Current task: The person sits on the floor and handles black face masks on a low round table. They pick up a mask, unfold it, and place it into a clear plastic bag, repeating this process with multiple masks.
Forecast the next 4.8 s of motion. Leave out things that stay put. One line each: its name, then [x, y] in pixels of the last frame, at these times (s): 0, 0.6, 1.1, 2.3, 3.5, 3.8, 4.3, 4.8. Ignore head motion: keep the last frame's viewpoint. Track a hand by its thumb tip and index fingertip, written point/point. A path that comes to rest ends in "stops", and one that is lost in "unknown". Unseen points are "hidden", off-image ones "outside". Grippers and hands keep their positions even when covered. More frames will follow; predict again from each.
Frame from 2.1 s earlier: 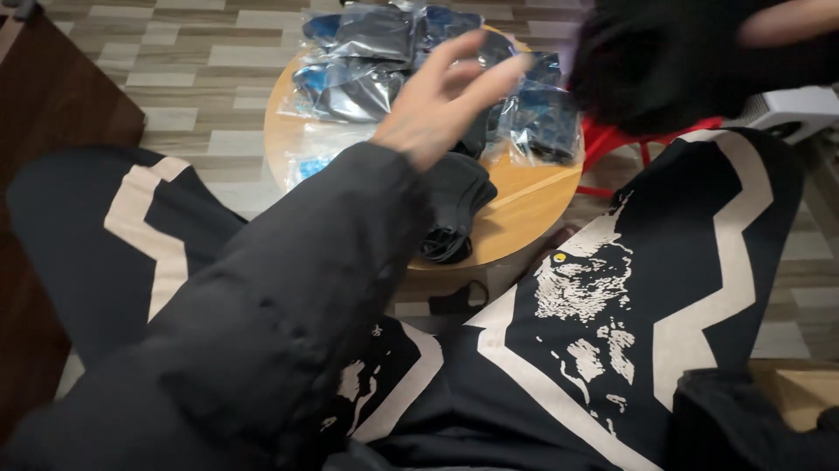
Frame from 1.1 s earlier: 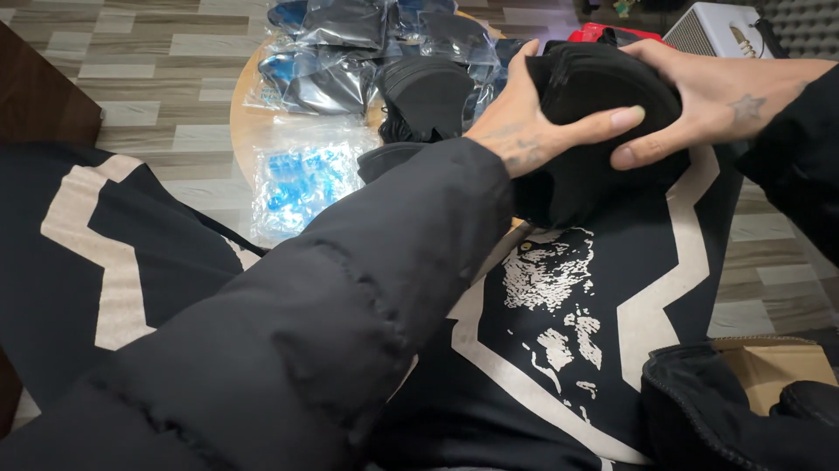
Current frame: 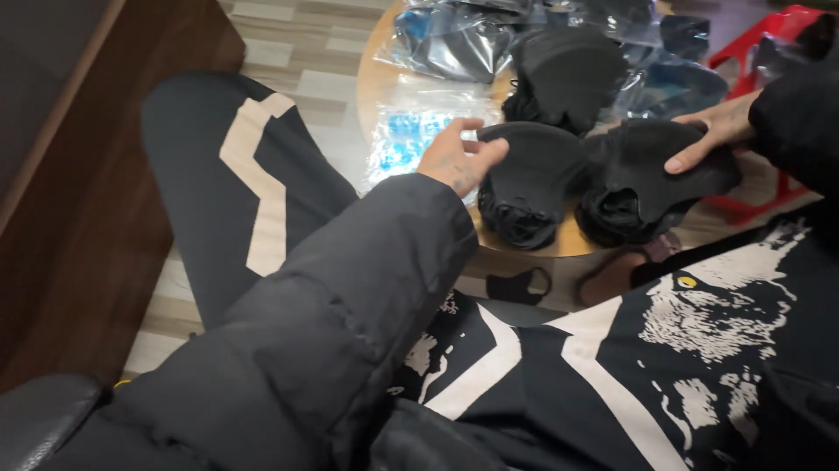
thick stack of black masks: [649, 177] [601, 166] [606, 166] [697, 175] stops
stack of black masks: [531, 177] [505, 176] [505, 173] [498, 180] [520, 141] stops
small bunch of black masks: hidden hidden hidden [490, 165] [437, 175] [450, 178] [460, 180] [458, 173]
black face mask: hidden hidden hidden hidden hidden hidden [520, 164] [546, 149]
left hand: [502, 144]/[481, 128] [490, 206]/[485, 174] [489, 211]/[481, 173] [445, 176]/[447, 173] [441, 174]/[420, 172] [453, 167]/[429, 172] [457, 170]/[437, 172] [443, 159]/[429, 171]
right hand: [671, 168]/[657, 157] [616, 158]/[622, 120] [612, 163]/[635, 120] [525, 176]/[537, 136] [541, 171]/[535, 165] [528, 195]/[524, 180] [551, 170]/[555, 149] [591, 134]/[587, 125]

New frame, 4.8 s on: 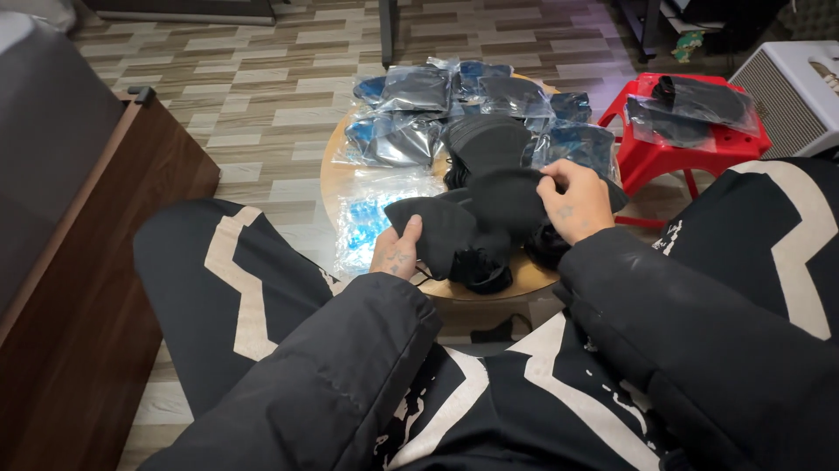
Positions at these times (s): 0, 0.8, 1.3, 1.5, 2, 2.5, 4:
small bunch of black masks: [435, 229] [458, 237] [470, 235] [470, 236] [471, 236] [455, 237] [427, 225]
black face mask: [507, 200] [467, 235] hidden hidden hidden hidden hidden
left hand: [420, 218]/[411, 231] [439, 190]/[439, 228] [432, 197]/[444, 182] [433, 199]/[447, 188] [438, 206]/[438, 207] [441, 223]/[436, 238] [425, 218]/[417, 235]
right hand: [541, 183]/[537, 177] [488, 223]/[493, 213] [488, 214]/[479, 217] [487, 213]/[478, 216] [489, 212]/[483, 217] [492, 213]/[486, 213] [496, 232]/[491, 219]

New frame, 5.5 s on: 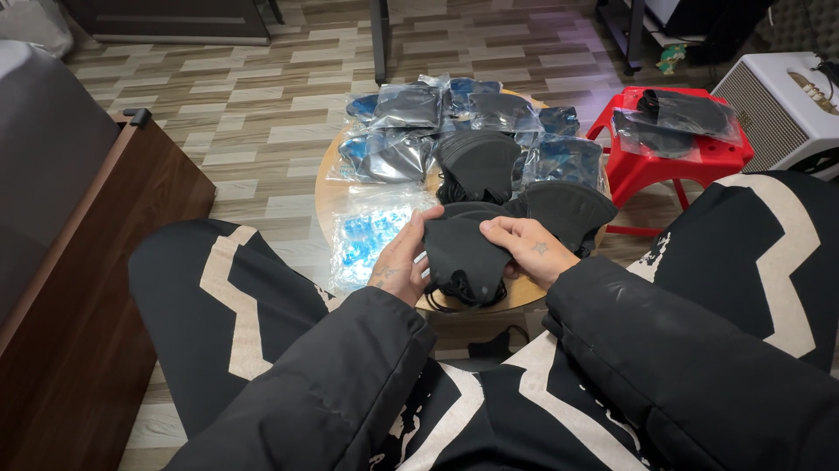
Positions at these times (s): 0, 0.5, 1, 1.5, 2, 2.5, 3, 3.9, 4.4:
small bunch of black masks: [464, 253] [456, 256] [432, 258] [432, 259] [422, 246] [445, 251] [458, 255] [459, 256] [435, 259]
black face mask: hidden hidden hidden [470, 226] [503, 227] [458, 251] hidden hidden hidden
left hand: [419, 211]/[438, 206] [446, 237]/[438, 252] [417, 246]/[406, 258] [418, 245]/[409, 258] [404, 237]/[397, 250] [444, 235]/[441, 241] [448, 222]/[436, 245] [454, 230]/[449, 243] [421, 244]/[410, 257]
right hand: [483, 227]/[476, 239] [477, 227]/[474, 233] [487, 256]/[485, 243] [500, 226]/[504, 211] [529, 206]/[525, 200] [477, 240]/[487, 238] [473, 237]/[475, 235] [468, 228]/[466, 239] [482, 257]/[481, 246]

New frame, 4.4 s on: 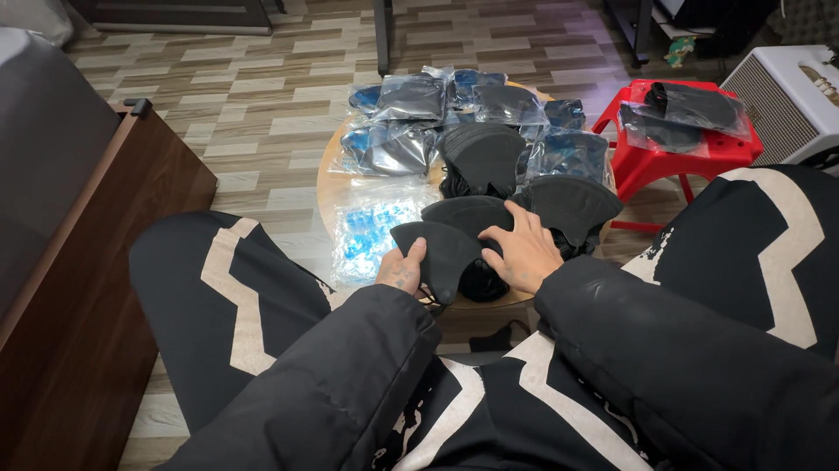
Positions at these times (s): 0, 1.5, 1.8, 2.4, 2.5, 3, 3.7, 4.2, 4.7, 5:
small bunch of black masks: [438, 253] [416, 231] [443, 245] [463, 249] [464, 248] [465, 247] [414, 241] stops
black face mask: hidden hidden hidden hidden hidden hidden hidden hidden [471, 222] [488, 216]
left hand: [424, 238]/[412, 251] [412, 228]/[410, 241] [444, 223]/[438, 234] [445, 218]/[438, 237] [446, 204]/[448, 217] [417, 201]/[442, 196] [387, 241]/[379, 250] [394, 238]/[384, 247] [398, 234]/[386, 244] [402, 232]/[390, 242]
right hand: [486, 251]/[484, 240] [497, 225]/[494, 217] [488, 237]/[486, 230] [485, 227]/[480, 234] [486, 225]/[481, 233] [482, 221]/[478, 237] [499, 235]/[495, 233] [500, 254]/[497, 236] [501, 219]/[501, 206] [512, 190]/[508, 186]

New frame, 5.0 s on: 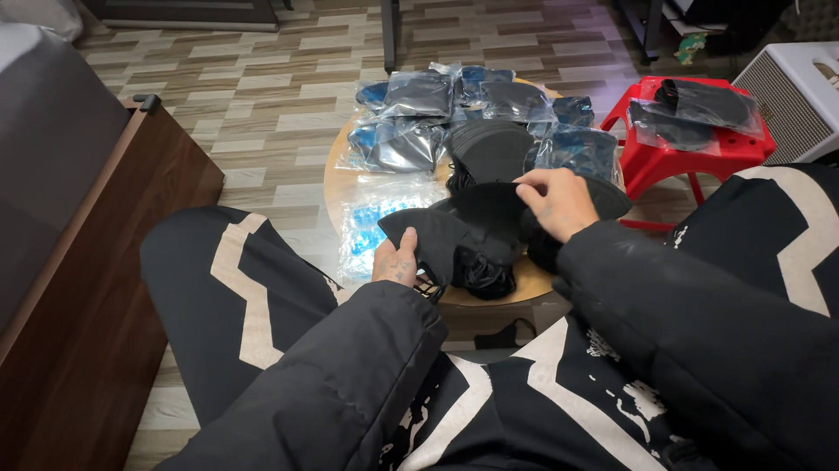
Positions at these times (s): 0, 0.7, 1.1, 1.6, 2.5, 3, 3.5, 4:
small bunch of black masks: [425, 238] [454, 245] [464, 244] [472, 244] [455, 244] [432, 243] [430, 238] [427, 232]
black face mask: [496, 213] [468, 245] hidden hidden hidden hidden hidden hidden
black face mask: hidden hidden hidden hidden hidden hidden [487, 219] [456, 247]
left hand: [409, 229]/[397, 239] [448, 226]/[450, 233] [444, 199]/[450, 225] [441, 204]/[445, 204] [441, 231]/[435, 243] [415, 235]/[403, 243] [413, 228]/[401, 235] [424, 219]/[417, 226]
right hand: [520, 188]/[516, 183] [499, 229]/[500, 223] [500, 232]/[497, 242] [493, 220]/[488, 230] [493, 219]/[488, 225] [500, 246]/[497, 237] [516, 203]/[514, 188] [485, 232]/[479, 223]

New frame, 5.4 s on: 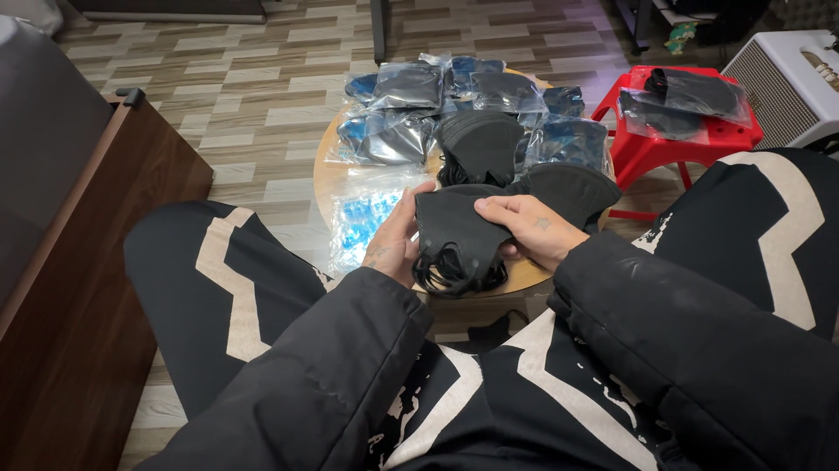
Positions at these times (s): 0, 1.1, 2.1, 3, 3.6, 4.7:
small bunch of black masks: [460, 232] [416, 228] [420, 226] [449, 234] [462, 233] [422, 224]
black face mask: hidden hidden [492, 202] [460, 234] hidden hidden
left hand: [408, 189]/[429, 184] [401, 223]/[386, 234] [395, 223]/[383, 230] [442, 217]/[440, 221] [453, 199]/[444, 216] [397, 220]/[393, 230]
right hand: [476, 204]/[468, 221] [489, 244]/[488, 234] [520, 180]/[520, 174] [478, 216]/[484, 214] [476, 208]/[478, 218] [486, 212]/[488, 214]

